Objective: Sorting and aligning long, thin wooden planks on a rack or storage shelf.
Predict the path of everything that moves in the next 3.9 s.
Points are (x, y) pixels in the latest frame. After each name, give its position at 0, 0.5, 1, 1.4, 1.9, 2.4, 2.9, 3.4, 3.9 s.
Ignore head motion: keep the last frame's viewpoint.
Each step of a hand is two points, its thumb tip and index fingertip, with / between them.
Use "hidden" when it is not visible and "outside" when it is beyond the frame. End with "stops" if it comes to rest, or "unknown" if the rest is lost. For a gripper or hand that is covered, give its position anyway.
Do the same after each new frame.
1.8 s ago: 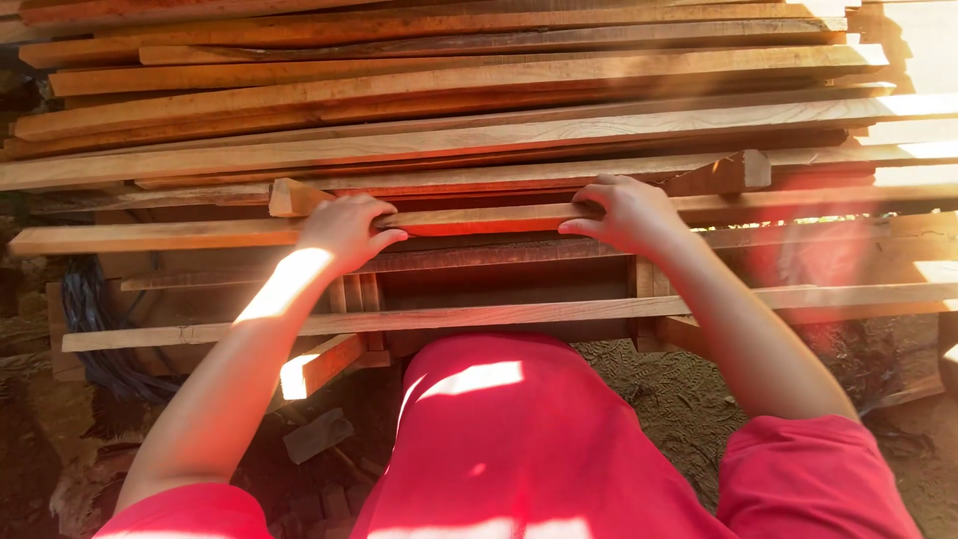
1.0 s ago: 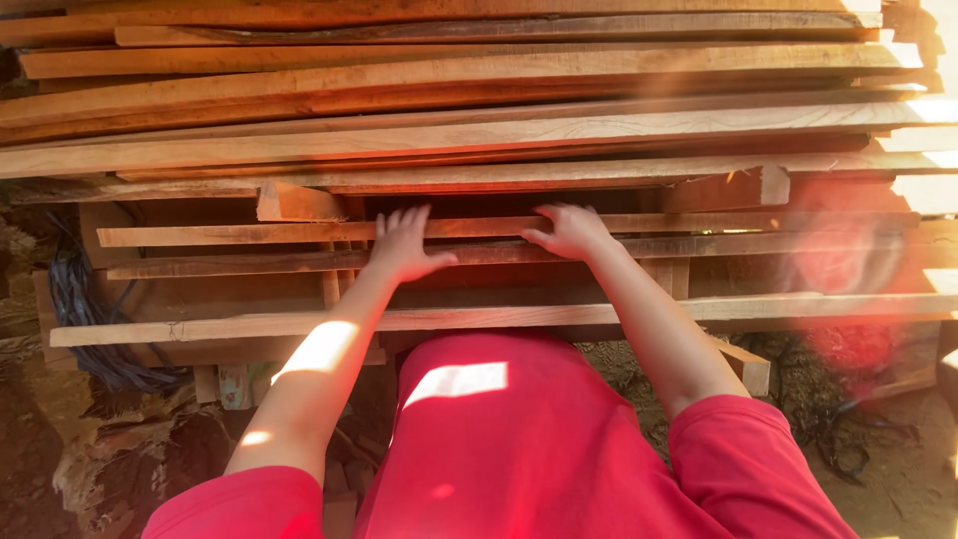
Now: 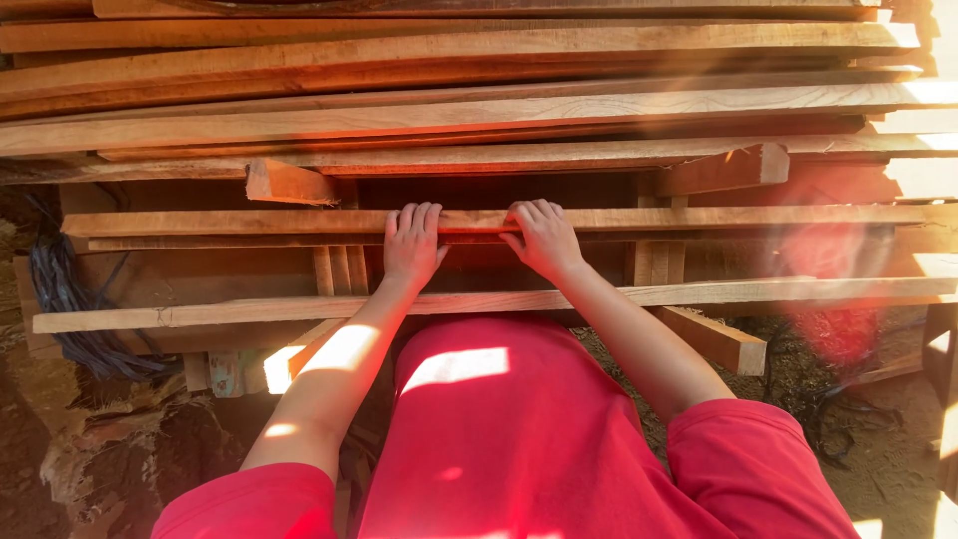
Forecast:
orange-brown wooden plank: (486, 220) (482, 233) (486, 262) (486, 240) (485, 253) (483, 253) (478, 267) (478, 250) (483, 268)
left hand: (444, 249)/(436, 207) (448, 247)/(440, 218) (454, 275)/(450, 249) (450, 252)/(446, 227) (473, 294)/(453, 239) (472, 289)/(454, 238) (471, 290)/(452, 255) (471, 295)/(452, 234) (470, 289)/(452, 258)
right hand: (505, 238)/(513, 216) (508, 247)/(512, 217) (517, 276)/(519, 251) (514, 254)/(519, 226) (505, 261)/(518, 237) (494, 255)/(505, 240) (486, 268)/(509, 260) (498, 253)/(523, 240) (500, 269)/(513, 259)

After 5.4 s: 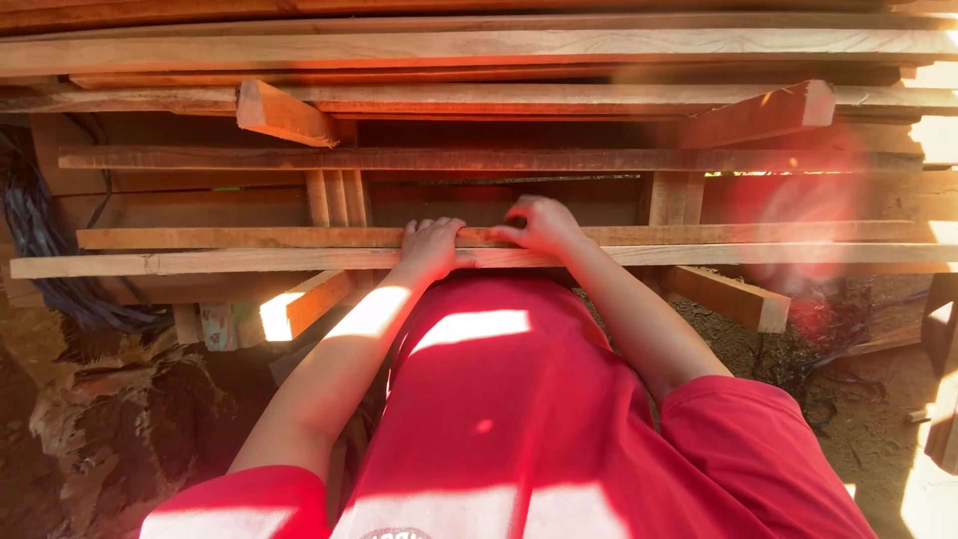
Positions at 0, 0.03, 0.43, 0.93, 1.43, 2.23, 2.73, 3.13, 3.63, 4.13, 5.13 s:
dark brown wooden plank: (491, 159) (491, 159) (489, 176) (484, 219) (482, 219) (484, 216) (480, 217) (485, 219) stops
left hand: (478, 263)/(462, 227) (478, 263)/(462, 227) (479, 263)/(455, 192) (474, 265)/(450, 206) (474, 267)/(446, 195) (475, 263)/(455, 204) (473, 262)/(452, 204) (478, 265)/(452, 189) (477, 268)/(450, 199) stops
right hand: (498, 229)/(508, 222) (499, 223)/(508, 215) (512, 180)/(523, 163) (502, 228)/(518, 220) (497, 232)/(521, 219) (488, 233)/(517, 217) (488, 229)/(517, 215) (495, 232)/(513, 212) (496, 223)/(515, 205) (500, 216)/(521, 197) (487, 232)/(519, 211)

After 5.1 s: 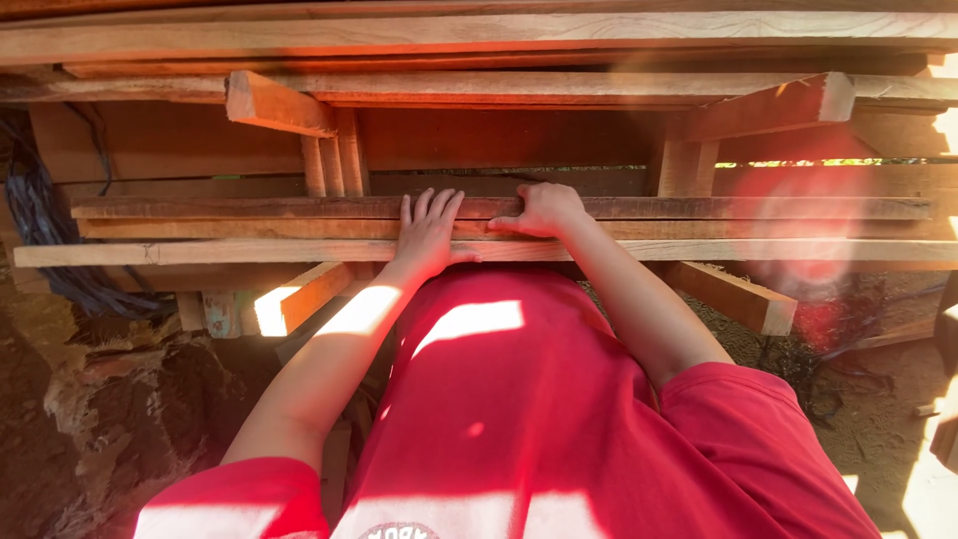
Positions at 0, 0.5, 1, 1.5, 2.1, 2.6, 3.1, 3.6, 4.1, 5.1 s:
dark brown wooden plank: (494, 207) (494, 205) (488, 206) (483, 212) (507, 167) stops
pale wood-grained plank: (486, 28) (486, 28) (486, 28) (486, 28) (486, 28) (499, 8) outside (492, 134) (498, 141) (497, 162)
left hand: (479, 257)/(460, 193) (482, 256)/(460, 191) (480, 253)/(462, 188) (479, 256)/(462, 193) (464, 171)/(451, 151) (387, 49)/(359, 6) (349, 45)/outside (381, 165)/(378, 133) (409, 159)/(404, 131) (437, 169)/(423, 156)
right hand: (491, 226)/(523, 204) (492, 217)/(524, 200) (492, 219)/(525, 198) (489, 227)/(526, 206) (527, 138)/(541, 134) (564, 33)/outside (626, 28)/outside (594, 159)/(601, 125) (560, 158)/(569, 134) (544, 163)/(557, 155)

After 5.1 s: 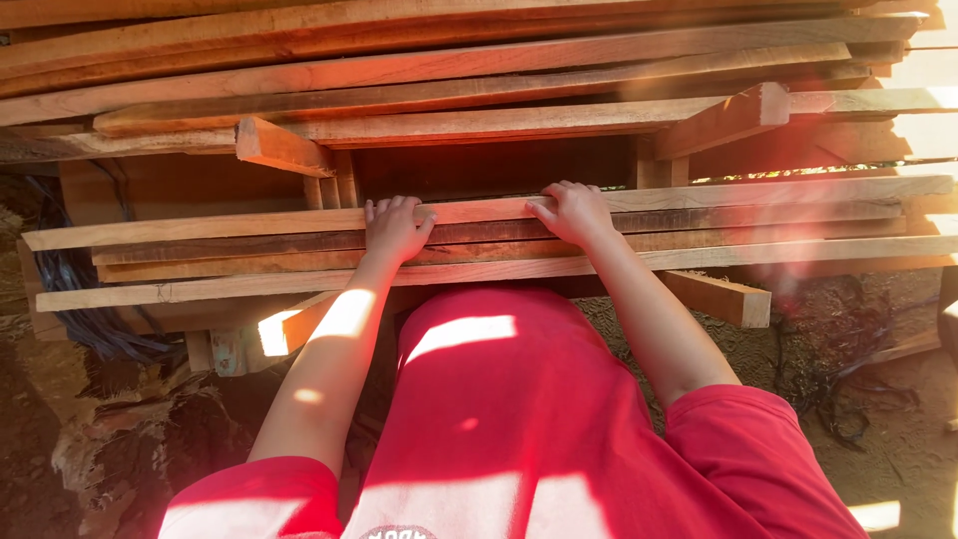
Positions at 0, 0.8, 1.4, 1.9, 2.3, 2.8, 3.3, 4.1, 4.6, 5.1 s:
pale wood-grained plank: (486, 210) (484, 201) (482, 228) (484, 241) (487, 249) (484, 251) (481, 250) (472, 255) (482, 256) (482, 256)
long thin tan plank: (479, 60) (479, 60) (479, 60) (479, 60) (479, 60) (479, 60) (479, 60) (479, 60) (479, 60) (460, 68)
left hand: (430, 217)/(417, 205) (440, 217)/(423, 194) (439, 244)/(431, 222) (435, 245)/(434, 232) (435, 248)/(439, 243) (442, 267)/(437, 244) (446, 285)/(433, 242) (452, 287)/(436, 244) (435, 227)/(427, 227) (386, 105)/(359, 71)
right hand: (533, 206)/(546, 197) (526, 218)/(541, 187) (528, 238)/(536, 217) (536, 239)/(535, 225) (536, 239)/(537, 234) (531, 245)/(533, 237) (525, 280)/(529, 235) (489, 232)/(514, 225) (502, 204)/(509, 198) (545, 85)/(555, 52)

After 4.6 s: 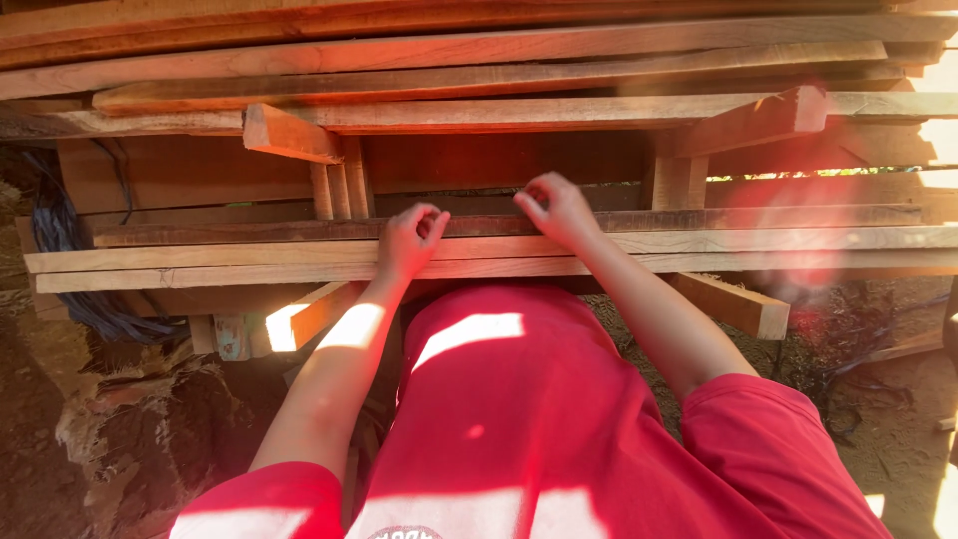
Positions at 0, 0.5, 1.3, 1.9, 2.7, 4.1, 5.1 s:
long thin tan plank: (485, 46) (487, 64) (493, 70) (500, 136) (487, 178) (492, 210) (498, 203)
left hand: (450, 219)/(441, 218) (406, 91)/(379, 56) (466, 79)/(446, 60) (473, 142)/(431, 149) (464, 178)/(448, 183) (474, 232)/(453, 203) (469, 280)/(462, 214)
right hand: (519, 198)/(526, 191) (570, 76)/(582, 42) (509, 81)/(531, 32) (538, 164)/(592, 146) (513, 185)/(529, 179) (512, 213)/(528, 205) (503, 211)/(528, 196)

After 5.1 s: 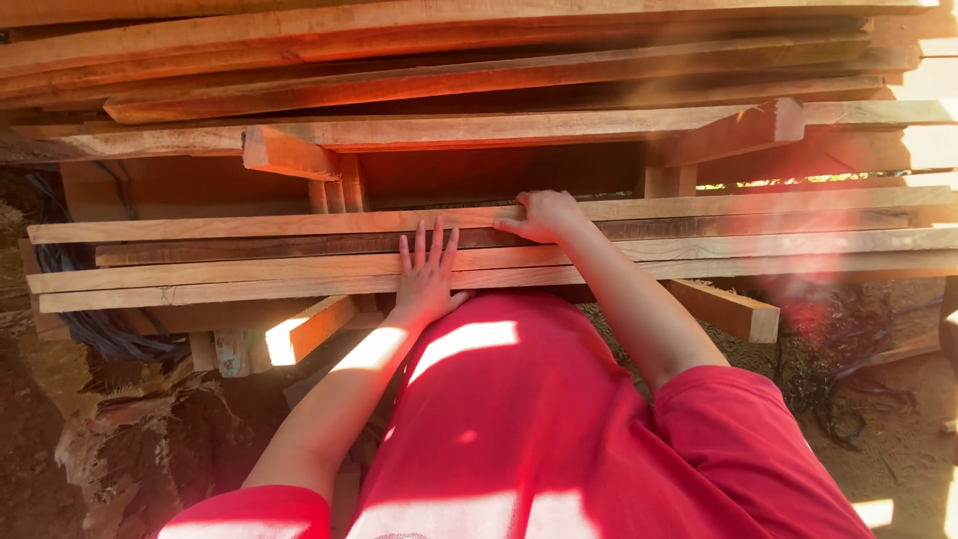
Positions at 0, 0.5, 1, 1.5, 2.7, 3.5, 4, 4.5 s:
long thin tan plank: (491, 217) (479, 224) (483, 236) (482, 237) (478, 242) (481, 240) (480, 237) (479, 246)
right hand: (497, 224)/(521, 209) (505, 235)/(524, 215) (503, 244)/(509, 223) (502, 249)/(511, 225) (496, 252)/(498, 227) (494, 246)/(500, 225) (492, 244)/(497, 221) (492, 253)/(500, 232)

